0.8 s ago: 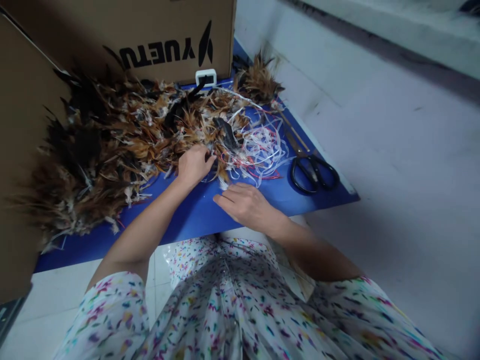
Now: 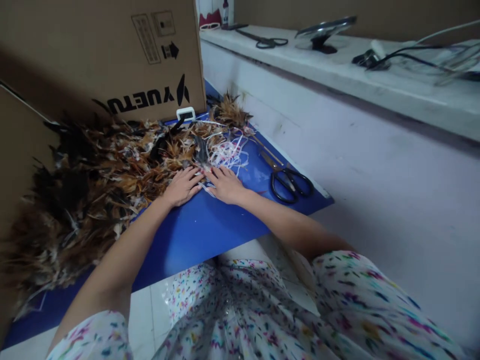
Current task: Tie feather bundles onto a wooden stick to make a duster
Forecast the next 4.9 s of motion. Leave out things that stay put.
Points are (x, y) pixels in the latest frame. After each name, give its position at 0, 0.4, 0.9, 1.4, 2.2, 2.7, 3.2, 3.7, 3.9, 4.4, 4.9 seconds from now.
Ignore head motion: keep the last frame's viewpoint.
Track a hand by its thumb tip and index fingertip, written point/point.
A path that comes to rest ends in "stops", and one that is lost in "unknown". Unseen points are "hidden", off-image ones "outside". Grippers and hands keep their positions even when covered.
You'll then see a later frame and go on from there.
feather duster on a wooden stick: (232, 114) (232, 114) (231, 115) (241, 91) (241, 91) (236, 106) (232, 120) stops
tangle of white and red strings: (227, 154) (219, 164) (219, 164) (219, 164) (219, 164) (219, 164) (219, 164) (216, 163) (212, 162) (210, 169) (209, 169)
left hand: (201, 187)/(204, 177) (191, 187)/(194, 172) (195, 201)/(202, 191) (196, 200)/(203, 192) (197, 201)/(204, 193) (198, 202)/(206, 194) (201, 203)/(205, 196) (200, 202)/(203, 195) (197, 198)/(198, 190) (184, 190)/(186, 186) (185, 190)/(187, 188)
right hand: (207, 188)/(205, 173) (222, 155)/(216, 153) (266, 144)/(266, 143) (281, 134)/(277, 136) (274, 139)/(273, 140) unknown

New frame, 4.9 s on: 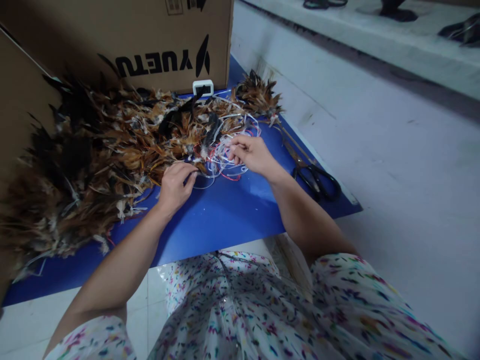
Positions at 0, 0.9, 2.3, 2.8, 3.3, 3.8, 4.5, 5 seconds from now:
feather duster on a wooden stick: (259, 99) (259, 99) (258, 97) (258, 98) (229, 82) (136, 33) (34, 91) outside
left hand: (195, 173)/(198, 171) (200, 178)/(201, 176) (199, 177)/(200, 175) (204, 183)/(204, 173) (184, 171)/(190, 167) (171, 147)/(184, 146) (91, 187)/(108, 186) (43, 222)/(71, 213)
right hand: (230, 149)/(225, 151) (210, 173)/(208, 177) (286, 131)/(285, 127) (291, 129)/(292, 129) unknown

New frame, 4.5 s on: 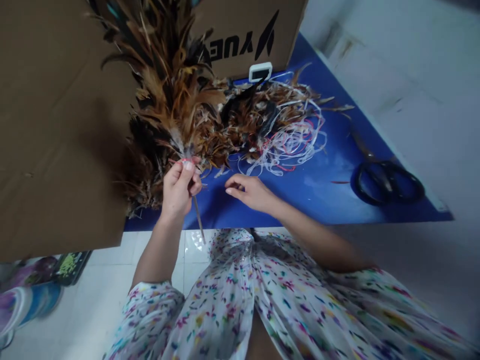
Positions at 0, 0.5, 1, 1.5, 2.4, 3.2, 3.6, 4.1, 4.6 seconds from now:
feather duster on a wooden stick: (171, 92) (144, 118) (142, 115) (148, 114) (211, 110) (229, 110) (226, 110) (198, 111) (144, 127)
small brown feather bundle: hidden hidden (201, 155) (207, 156) (216, 140) (227, 141) (224, 140) (200, 152) hidden
left hand: (197, 160)/(199, 162) (169, 180)/(174, 178) (164, 173)/(175, 175) (170, 169)/(179, 173) (215, 166)/(213, 175) (222, 168)/(222, 178) (221, 167)/(217, 181) (201, 168)/(203, 176) (161, 182)/(171, 184)
right hand: (226, 192)/(225, 191) (220, 170)/(215, 168) (196, 179)/(195, 182) (209, 171)/(205, 172) (220, 159)/(213, 169) (220, 164)/(219, 173) (219, 160)/(214, 166) (230, 166)/(226, 171) (194, 176)/(190, 182)

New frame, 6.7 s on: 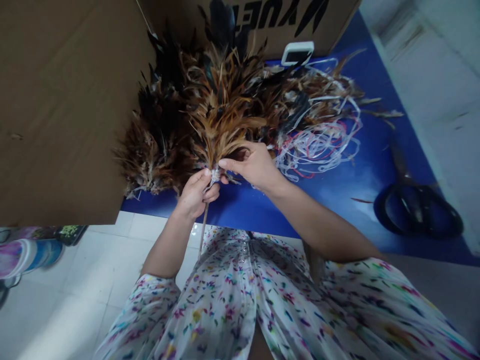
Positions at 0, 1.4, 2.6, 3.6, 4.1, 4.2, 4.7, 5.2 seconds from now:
feather duster on a wooden stick: (219, 105) (220, 106) (170, 111) (220, 103) (251, 98) (254, 99) (255, 102) (246, 95)
brown bundle with a dark feather: hidden hidden (215, 170) (228, 142) (251, 139) (252, 139) (253, 135) (251, 142)
left hand: (216, 167)/(220, 178) (219, 175)/(216, 182) (188, 167)/(183, 182) (221, 167)/(215, 178) unknown
right hand: (213, 162)/(223, 157) (214, 168)/(221, 162) (230, 176)/(230, 178) (205, 169)/(218, 168) (230, 160)/(237, 165) (233, 160)/(237, 165) (231, 158)/(235, 160) (234, 170)/(239, 171)

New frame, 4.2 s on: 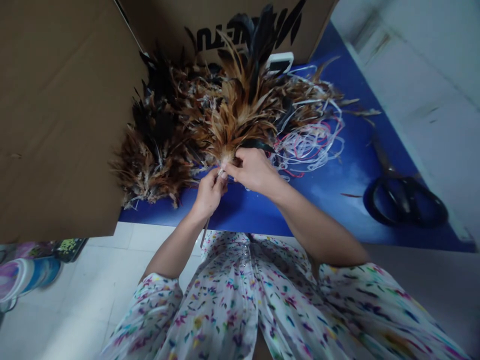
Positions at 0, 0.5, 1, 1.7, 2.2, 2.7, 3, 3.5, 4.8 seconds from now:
feather duster on a wooden stick: (240, 108) (241, 111) (231, 105) (255, 109) (256, 109) (258, 107) (250, 111) (215, 99) (143, 105)
brown bundle with a dark feather: (241, 145) (242, 141) (241, 148) (249, 139) (248, 135) hidden hidden hidden hidden
right hand: (225, 165)/(230, 170) (223, 164)/(227, 165) (226, 175)/(232, 175) (223, 158)/(231, 162) (225, 153)/(230, 161) (223, 155)/(228, 159) (221, 156)/(226, 157) (207, 149)/(215, 150) (205, 164)/(201, 166)

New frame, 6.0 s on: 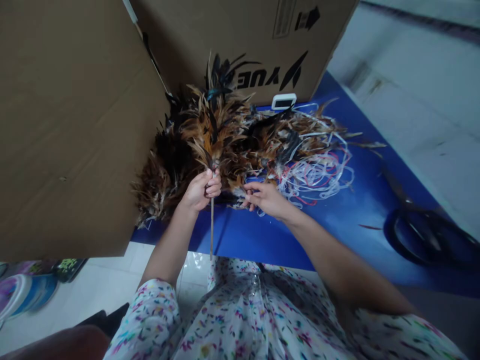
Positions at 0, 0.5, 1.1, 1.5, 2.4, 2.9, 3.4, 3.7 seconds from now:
feather duster on a wooden stick: (215, 125) (225, 113) (257, 134) (264, 136) (268, 146) (265, 151) (267, 155) (264, 148)
brown feather bundle with gray base: (237, 187) (260, 163) (272, 164) (270, 168) (268, 171) (264, 171) (264, 173) (260, 170)
left hand: (214, 167)/(217, 174) (230, 156)/(230, 165) (251, 172)/(250, 181) (257, 177)/(257, 191) (257, 180)/(255, 192) (259, 185)/(253, 192) (263, 191)/(254, 194) (260, 187)/(254, 194)
right hand: (240, 198)/(242, 191) (253, 178)/(257, 179) (262, 177)/(268, 174) (257, 178)/(261, 182) (253, 187)/(257, 187) (254, 188)/(254, 180) (251, 190)/(258, 182) (249, 191)/(258, 185)

